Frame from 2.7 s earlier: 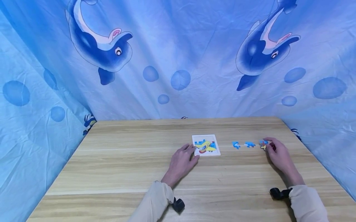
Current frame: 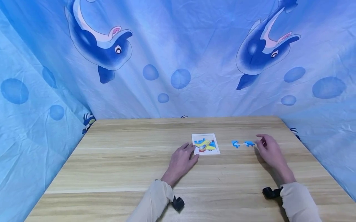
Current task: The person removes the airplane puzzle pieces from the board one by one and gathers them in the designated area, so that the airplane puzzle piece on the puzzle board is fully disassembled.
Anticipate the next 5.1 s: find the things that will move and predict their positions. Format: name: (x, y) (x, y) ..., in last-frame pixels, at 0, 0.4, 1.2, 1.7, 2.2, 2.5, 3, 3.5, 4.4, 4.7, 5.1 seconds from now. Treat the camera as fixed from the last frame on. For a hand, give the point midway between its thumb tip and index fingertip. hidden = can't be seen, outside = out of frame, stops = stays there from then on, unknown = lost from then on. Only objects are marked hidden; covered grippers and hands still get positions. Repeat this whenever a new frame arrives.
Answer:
right hand: (255, 139) (243, 137) (221, 137) (211, 138) (204, 139) (201, 140) (198, 141) stops

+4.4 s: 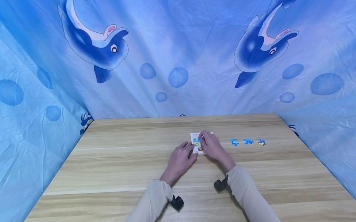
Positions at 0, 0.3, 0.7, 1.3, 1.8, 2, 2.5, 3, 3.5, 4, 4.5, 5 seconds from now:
blue and yellow puzzle piece: (197, 142) (197, 142) (197, 142) (197, 142) (200, 140) (203, 141) (214, 142) (223, 145) (230, 149) (236, 151) (239, 154) (239, 154)
right hand: (197, 139) (197, 140) (197, 141) (196, 141) (199, 139) (203, 139) (214, 141) (224, 144) (231, 147) (237, 150) (240, 153) (240, 153)

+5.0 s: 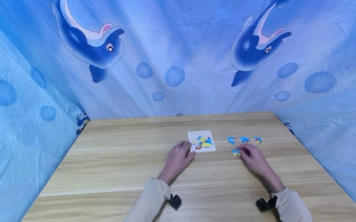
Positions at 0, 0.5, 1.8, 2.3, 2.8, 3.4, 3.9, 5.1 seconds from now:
right hand: (237, 151) (238, 152) (241, 145) (231, 142) (219, 140) (207, 140) (202, 140) (197, 139)

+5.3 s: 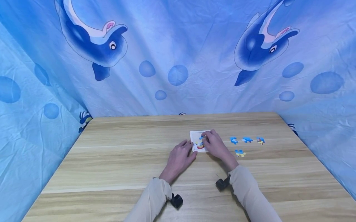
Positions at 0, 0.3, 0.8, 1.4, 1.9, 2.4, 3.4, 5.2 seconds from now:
mostly yellow puzzle piece with blue tab: (202, 140) (202, 140) (202, 140) (202, 138) (203, 138) (202, 138) (210, 139) (239, 146)
right hand: (200, 138) (200, 138) (200, 138) (199, 138) (200, 138) (199, 137) (208, 138) (238, 144)

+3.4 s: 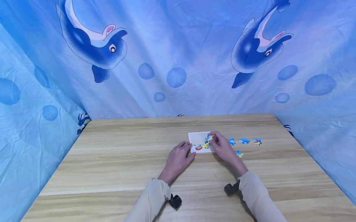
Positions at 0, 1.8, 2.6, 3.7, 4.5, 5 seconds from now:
mostly yellow puzzle piece with blue tab: (209, 140) (236, 147) (246, 148) (250, 152) stops
right hand: (206, 139) (235, 144) (246, 147) (249, 151) stops

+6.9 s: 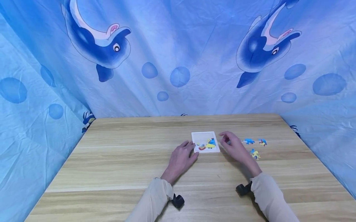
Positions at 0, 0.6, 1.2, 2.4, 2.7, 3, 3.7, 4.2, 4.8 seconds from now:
right hand: (218, 139) (209, 140) (208, 141) (208, 140) stops

